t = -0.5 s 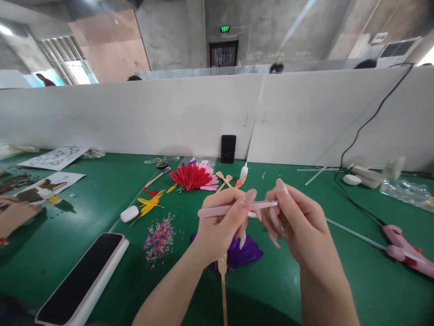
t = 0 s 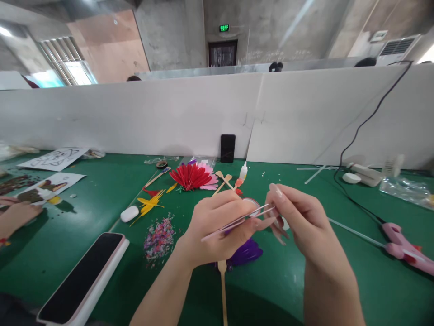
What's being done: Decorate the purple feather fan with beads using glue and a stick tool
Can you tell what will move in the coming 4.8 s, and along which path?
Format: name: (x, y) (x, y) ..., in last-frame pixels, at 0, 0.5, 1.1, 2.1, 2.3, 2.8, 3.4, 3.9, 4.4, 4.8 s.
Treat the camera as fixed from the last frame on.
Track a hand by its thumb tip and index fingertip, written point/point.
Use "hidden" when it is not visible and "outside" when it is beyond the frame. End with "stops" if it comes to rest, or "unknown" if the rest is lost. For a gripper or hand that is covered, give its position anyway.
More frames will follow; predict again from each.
pink tweezers: (239, 223) (235, 225) (225, 202) (236, 189) (223, 189) (237, 214) (242, 219) (237, 220) (243, 225) (242, 225)
left hand: (262, 224)/(264, 217) (255, 220)/(254, 226) (244, 191)/(242, 214) (237, 182)/(235, 200) (233, 179)/(237, 197) (259, 217)/(258, 215) (256, 218)/(254, 215) (258, 220)/(256, 214) (263, 231)/(265, 218) (257, 226)/(260, 225)
right hand: (272, 191)/(275, 221) (267, 194)/(276, 224) (261, 190)/(265, 217) (262, 187)/(261, 211) (265, 184)/(258, 210) (271, 186)/(265, 213) (265, 195)/(273, 217) (280, 193)/(278, 221) (274, 196)/(274, 225) (271, 192)/(271, 220)

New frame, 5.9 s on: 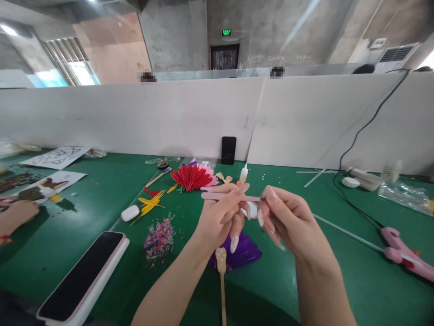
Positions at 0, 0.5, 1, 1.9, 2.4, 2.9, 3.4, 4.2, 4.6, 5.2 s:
pink tweezers: (231, 197) (244, 198) (249, 203) (244, 204) (240, 207) (238, 217) (229, 211) (226, 197) (224, 198) (237, 225)
left hand: (242, 187)/(245, 208) (246, 193)/(248, 210) (248, 195)/(252, 212) (245, 193)/(251, 213) (246, 197)/(252, 217) (252, 207)/(262, 226) (245, 203)/(248, 225) (240, 187)/(239, 208) (236, 190)/(241, 210) (257, 228)/(264, 209)
right hand: (265, 189)/(264, 217) (267, 190)/(270, 221) (271, 194)/(275, 224) (271, 191)/(276, 226) (271, 192)/(279, 231) (270, 192)/(277, 231) (270, 192)/(269, 225) (263, 194)/(262, 217) (263, 192)/(257, 214) (268, 193)/(270, 220)

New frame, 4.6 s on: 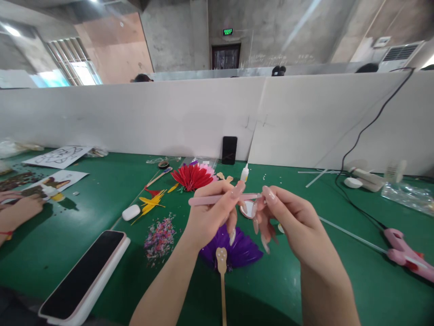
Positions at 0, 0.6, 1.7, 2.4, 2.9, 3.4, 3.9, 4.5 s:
pink tweezers: (224, 198) (238, 225) (229, 218) (237, 199) (243, 201) (235, 200) (243, 202) (242, 203)
left hand: (237, 190)/(241, 210) (257, 228)/(265, 210) (251, 212)/(252, 224) (244, 188)/(245, 207) (245, 190)/(249, 214) (247, 190)/(254, 212) (247, 192)/(249, 215) (246, 192)/(248, 215)
right hand: (264, 192)/(258, 214) (269, 193)/(271, 220) (265, 197)/(273, 226) (268, 196)/(267, 219) (270, 197)/(269, 223) (268, 194)/(271, 214) (269, 199)/(275, 222) (267, 206)/(270, 225)

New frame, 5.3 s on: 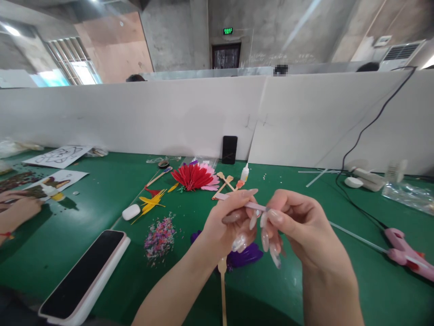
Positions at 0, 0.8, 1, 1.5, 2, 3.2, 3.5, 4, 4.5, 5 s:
pink tweezers: (243, 203) (233, 201) (231, 205) (240, 203) (238, 200) (238, 208) (242, 213) (248, 231) (252, 238) (253, 249)
left hand: (249, 192)/(250, 213) (241, 189)/(245, 215) (247, 192)/(252, 217) (248, 191)/(252, 213) (243, 190)/(243, 213) (252, 205)/(260, 218) (259, 212)/(267, 217) (275, 240)/(273, 220) (271, 231)/(266, 224) (266, 232)/(266, 235)
right hand: (267, 212)/(272, 224) (262, 208)/(262, 203) (279, 207)/(272, 210) (275, 202)/(277, 221) (281, 198)/(278, 221) (283, 212)/(286, 224) (297, 193)/(294, 220) (285, 195)/(288, 227) (277, 194)/(286, 223) (273, 196)/(280, 225)

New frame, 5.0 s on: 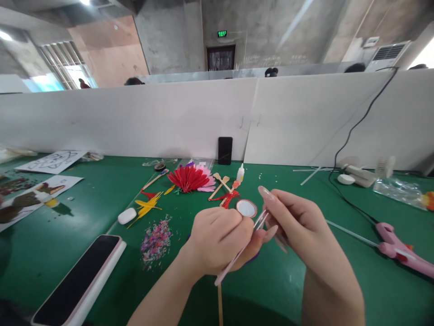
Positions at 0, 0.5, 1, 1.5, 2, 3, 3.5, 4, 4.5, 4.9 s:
pink tweezers: (242, 247) (241, 245) (224, 204) (228, 201) (236, 202) (232, 226) (237, 224) (220, 194) (232, 193) (212, 184)
left hand: (255, 231)/(255, 233) (254, 227)/(254, 235) (241, 193)/(238, 223) (238, 194)/(235, 207) (239, 193)/(222, 223) (246, 214)/(246, 219) (246, 211)/(244, 221) (234, 185)/(233, 211) (235, 187)/(233, 201) (222, 175)/(221, 197)
right hand: (261, 195)/(269, 223) (257, 194)/(266, 220) (255, 194)/(260, 220) (257, 190)/(261, 220) (257, 191)/(260, 223) (260, 182)/(260, 213) (253, 183)/(259, 210) (250, 186)/(251, 210) (249, 179)/(252, 202) (247, 176)/(248, 200)

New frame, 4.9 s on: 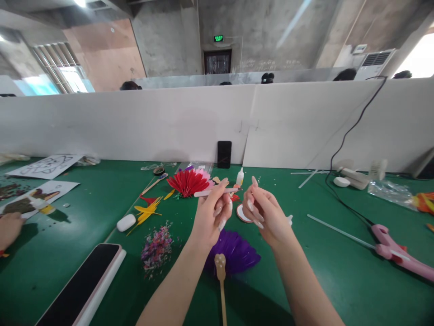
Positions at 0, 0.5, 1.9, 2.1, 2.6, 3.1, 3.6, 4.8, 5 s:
pink tweezers: (216, 192) (228, 205) (219, 192) (223, 191) (220, 191) (223, 196) (208, 197) (223, 240) (220, 237)
left hand: (225, 182)/(225, 205) (244, 202)/(244, 209) (231, 184)/(232, 200) (232, 185)/(232, 200) (230, 183)/(232, 200) (237, 186)/(239, 205) (220, 185)/(228, 202) (235, 236)/(230, 251) (232, 232)/(227, 246)
right hand: (250, 184)/(251, 208) (251, 182)/(252, 207) (245, 187)/(245, 202) (246, 188)/(246, 204) (250, 184)/(247, 200) (250, 190)/(254, 208) (264, 216)/(269, 230) (276, 267)/(264, 248) (262, 273)/(249, 255)

